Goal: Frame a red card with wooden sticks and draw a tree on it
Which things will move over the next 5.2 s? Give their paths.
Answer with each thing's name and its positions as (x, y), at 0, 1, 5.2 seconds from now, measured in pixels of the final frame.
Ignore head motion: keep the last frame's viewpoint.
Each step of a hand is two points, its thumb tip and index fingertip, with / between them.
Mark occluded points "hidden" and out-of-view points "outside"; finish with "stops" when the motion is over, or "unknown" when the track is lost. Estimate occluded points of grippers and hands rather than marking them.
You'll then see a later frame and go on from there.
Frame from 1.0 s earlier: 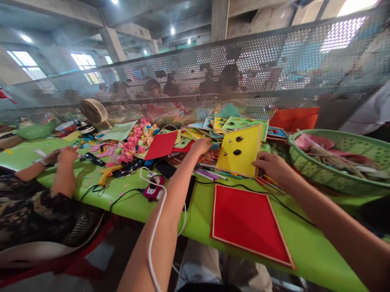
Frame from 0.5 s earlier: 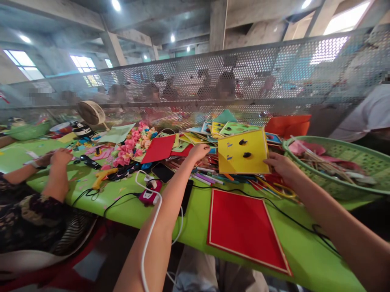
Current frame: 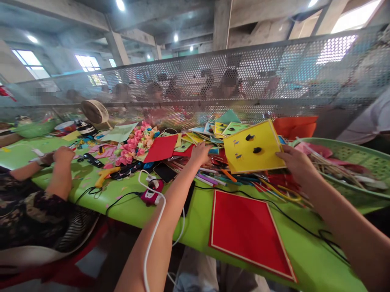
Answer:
yellow framed card with black stones: (253, 148) (220, 126) hidden
stack of yellow, green and blue framed cards: (204, 139) (205, 136) (197, 143)
left hand: (212, 155)/(212, 147) (206, 136)/(207, 137) (201, 158)/(202, 149)
right hand: (271, 149)/(271, 148) (219, 161)/(219, 156) (236, 119)/(235, 120)

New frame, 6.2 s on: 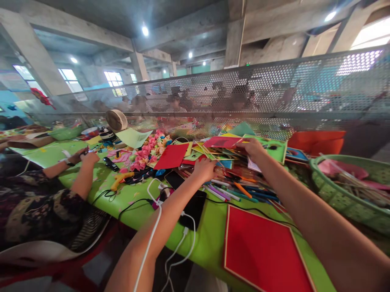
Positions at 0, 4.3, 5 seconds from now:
red card with dark drawing: (222, 142) hidden (216, 172)
left hand: (218, 173)/(217, 162) (196, 145)/(198, 149) (196, 146)/(198, 149)

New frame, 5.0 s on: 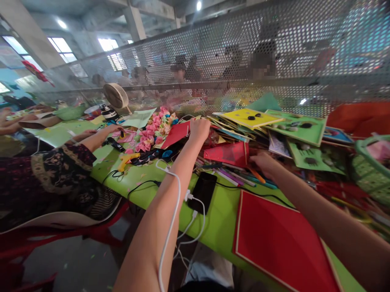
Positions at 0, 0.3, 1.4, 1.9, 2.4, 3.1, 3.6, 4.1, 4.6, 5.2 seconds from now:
red card with dark drawing: (227, 154) (229, 156) (234, 163) stops
left hand: (205, 124)/(207, 129) (208, 143)/(211, 141) (243, 230)/(253, 215) (258, 238)/(261, 222) (242, 215)/(250, 207) (245, 216)/(251, 210) (243, 219)/(252, 212) (248, 222)/(254, 212) (246, 218)/(254, 208) (288, 232)/(280, 228)

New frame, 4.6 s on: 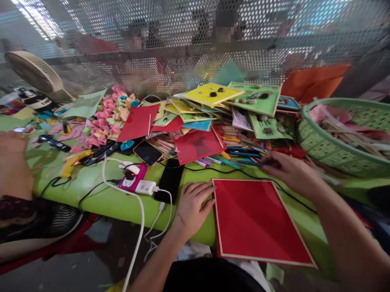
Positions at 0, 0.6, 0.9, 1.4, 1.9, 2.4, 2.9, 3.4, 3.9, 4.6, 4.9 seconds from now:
blue pen: hidden (267, 197) (277, 209) (276, 220) (269, 208) (263, 198) (258, 200) (259, 203) stops
left hand: (212, 199)/(219, 188) (245, 206)/(240, 203) (251, 219)/(242, 215) (249, 228)/(243, 226) (217, 215)/(216, 223) (228, 229)/(228, 230) (229, 233)/(228, 231) (229, 232)/(226, 231) (227, 229)/(227, 230) stops
right hand: (262, 166)/(261, 165) (275, 195)/(271, 191) (261, 208)/(255, 211) (260, 210)/(256, 218) unknown

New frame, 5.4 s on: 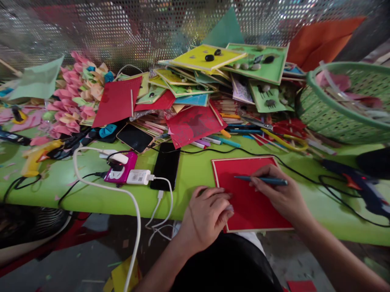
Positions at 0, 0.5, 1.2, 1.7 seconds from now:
blue pen: (261, 180) (260, 179) (259, 167) (259, 172)
left hand: (231, 209)/(231, 211) (232, 210)/(232, 211) (231, 204)/(232, 203) (230, 203)/(232, 203)
right hand: (250, 177)/(254, 180) (249, 177)/(252, 180) (250, 163)/(252, 167) (248, 169)/(252, 172)

